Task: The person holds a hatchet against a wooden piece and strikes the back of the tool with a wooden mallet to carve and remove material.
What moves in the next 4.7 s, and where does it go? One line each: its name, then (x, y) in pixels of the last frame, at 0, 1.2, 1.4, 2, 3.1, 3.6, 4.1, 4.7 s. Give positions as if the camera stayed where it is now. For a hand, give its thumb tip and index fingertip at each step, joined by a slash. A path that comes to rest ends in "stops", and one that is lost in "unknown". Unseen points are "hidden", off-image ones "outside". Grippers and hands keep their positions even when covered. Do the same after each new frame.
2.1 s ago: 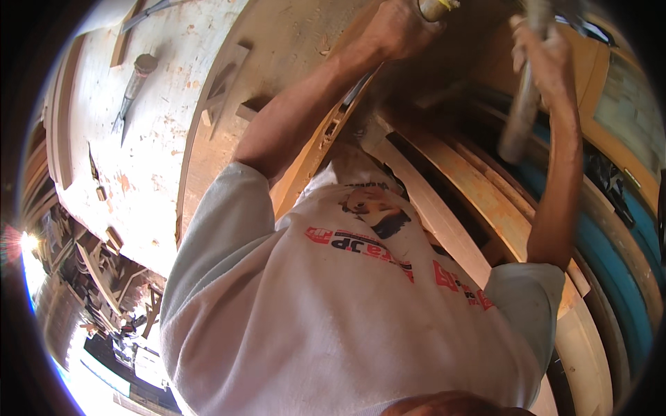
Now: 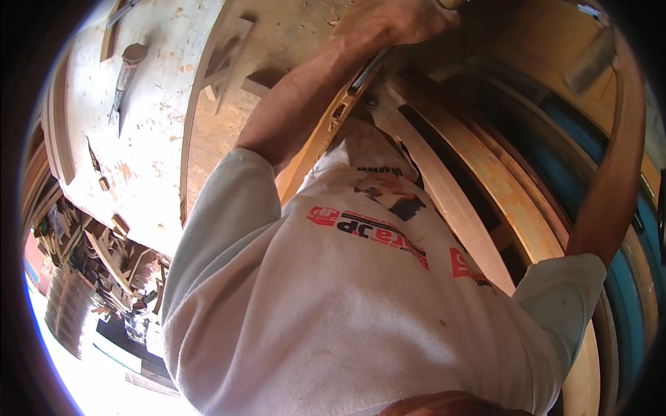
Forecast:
hatchet with wooden handle: hidden (514, 71) (507, 88) (463, 142) (453, 142) (450, 145) (447, 143) (567, 56)
chisel with yellow-banded wooden handle: (401, 36) (432, 67) (319, 124) (312, 102) (322, 40) (388, 45) (372, 41) (395, 19)
left hand: outside (439, 71)/(437, 54) (385, 137)/(372, 119) (355, 117)/(368, 88) outside outside outside outside

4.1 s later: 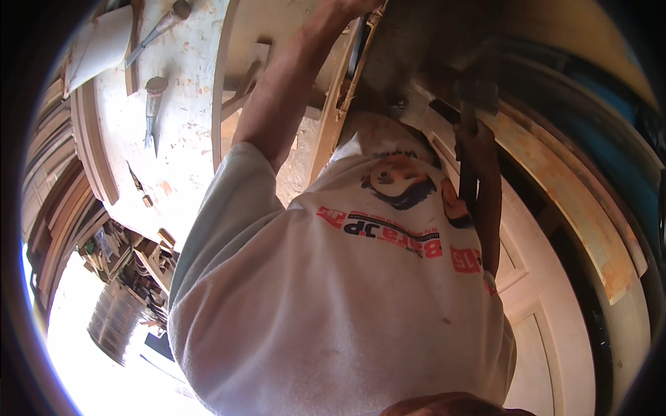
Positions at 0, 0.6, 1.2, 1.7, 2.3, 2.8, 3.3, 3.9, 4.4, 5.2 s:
hatchet with wooden handle: (468, 122) outside hidden hidden outside outside (492, 39) (499, 44) outside (485, 29)
chisel with yellow-banded wooden handle: (360, 29) (383, 7) outside (387, 19) (385, 23) outside (401, 1) outside outside (403, 7)
left hand: outside outside outside outside outside outside (430, 15)/outside outside outside (428, 8)/outside
right hand: (457, 126)/(461, 131) outside unknown

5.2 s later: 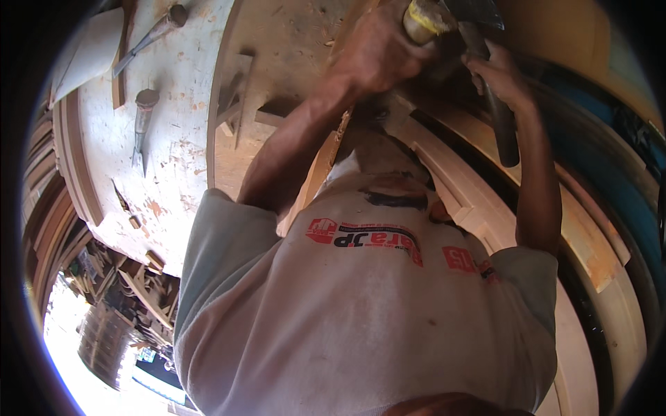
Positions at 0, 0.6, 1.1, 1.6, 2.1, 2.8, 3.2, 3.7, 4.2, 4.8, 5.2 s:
hatchet with wooden handle: (479, 52) (470, 121) (460, 128) (457, 130) (457, 136) (446, 143) (445, 139) (441, 139) (442, 138) (453, 119) (567, 199)
chisel with yellow-banded wooden handle: (411, 33) (404, 58) (332, 188) (366, 38) (356, 45) (323, 101) (314, 109) (308, 128) (305, 109) (325, 118) (368, 129)
left hand: (435, 37)/(437, 26) (429, 64)/(430, 44) (376, 166)/(365, 156) (408, 1)/outside (388, 71)/(382, 42) (351, 111)/(347, 89) (345, 116)/(358, 90) (341, 135)/(350, 111) (362, 66)/(339, 88) (375, 102)/(355, 108) (412, 147)/(403, 125)
right hand: (461, 60)/(466, 58) (459, 127)/(463, 117) (449, 136)/(454, 126) (445, 139)/(449, 134) (446, 143)/(450, 141) (437, 148)/(440, 141) (435, 148)/(439, 136) (432, 153)/(437, 137) (434, 149)/(438, 139) (440, 136)/(459, 113) (528, 199)/(538, 179)

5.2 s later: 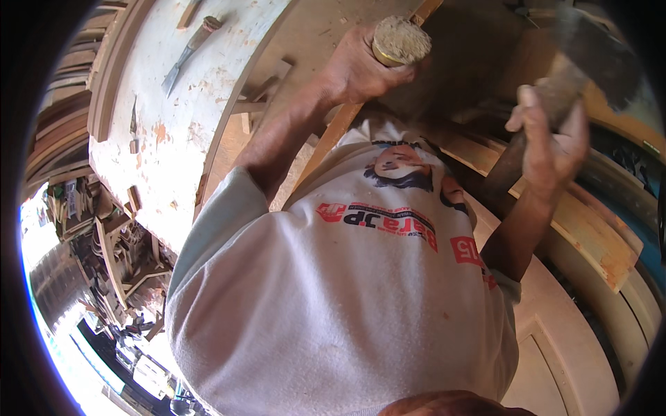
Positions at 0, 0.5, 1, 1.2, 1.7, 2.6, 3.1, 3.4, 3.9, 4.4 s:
hatchet with wooden handle: (560, 92) (584, 120) (593, 136) (640, 198) (622, 189) (499, 147) (483, 144) (475, 146) (467, 148) (462, 148)
chisel with yellow-banded wooden handle: (389, 52) (386, 68) (398, 70) (404, 69) (403, 70) (368, 24) (367, 59) (341, 85) (350, 76) (365, 10)
left hand: (424, 70)/(417, 56) (415, 87)/(411, 69) (418, 88)/(421, 68) (422, 90)/(423, 70) (424, 91)/(424, 68) outside (398, 69)/(403, 56) (365, 93)/(374, 82) (358, 95)/(370, 84) (391, 10)/outside
right hand: (528, 95)/(532, 86) (554, 122)/(565, 105) (557, 139)/(576, 114) (656, 202)/(655, 182) (614, 157)/(620, 147) (480, 149)/(486, 146) (469, 150)/(476, 142) (461, 151)/(470, 148) (451, 154)/(461, 146) (450, 157)/(460, 148)

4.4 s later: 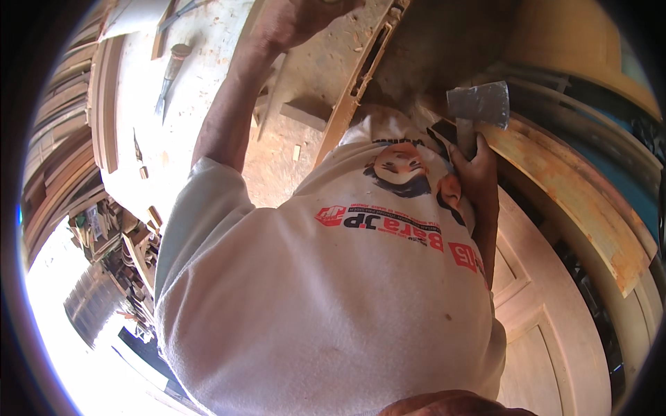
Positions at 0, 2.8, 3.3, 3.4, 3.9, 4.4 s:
hatchet with wooden handle: (466, 135) hidden (493, 39) (502, 54) (490, 96) (474, 106)
chisel with yellow-banded wooden handle: (331, 3) (400, 29) (404, 24) (368, 71) (273, 117) (299, 41)
left hand: outside outside/(391, 9) (423, 52)/(416, 32) (403, 91)/(402, 57) (361, 78)/(347, 60) (316, 12)/(308, 27)

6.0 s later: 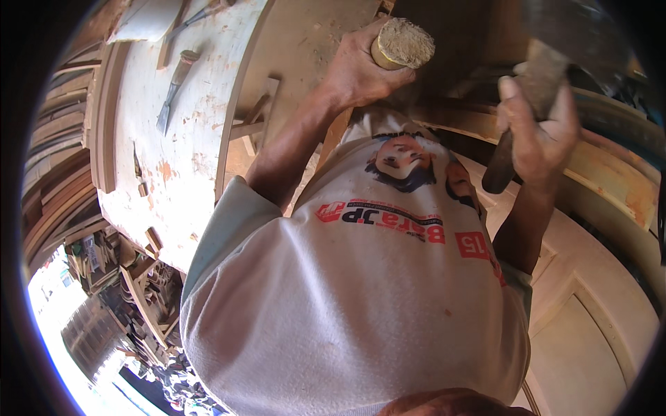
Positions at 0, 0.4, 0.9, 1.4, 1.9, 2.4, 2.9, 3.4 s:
hatchet with wooden handle: (543, 78) (519, 80) (517, 75) (535, 75) (504, 89) (477, 107) (482, 116) (481, 118)
chisel with yellow-banded wooden handle: (387, 54) (366, 60) (375, 54) (384, 62) (382, 69) (373, 46) (384, 39) (370, 26)
left hand: (412, 73)/(410, 45) (393, 74)/(392, 50) (408, 76)/(404, 54) (403, 69)/(405, 46) (407, 81)/(398, 57) (406, 55)/(400, 41) (437, 32)/(427, 7) outside
right hand: (505, 83)/(516, 70) (507, 90)/(523, 76) (506, 93)/(514, 62) (522, 83)/(527, 55) (480, 96)/(492, 66) (466, 123)/(474, 117) (468, 131)/(474, 126) (467, 128)/(474, 126)

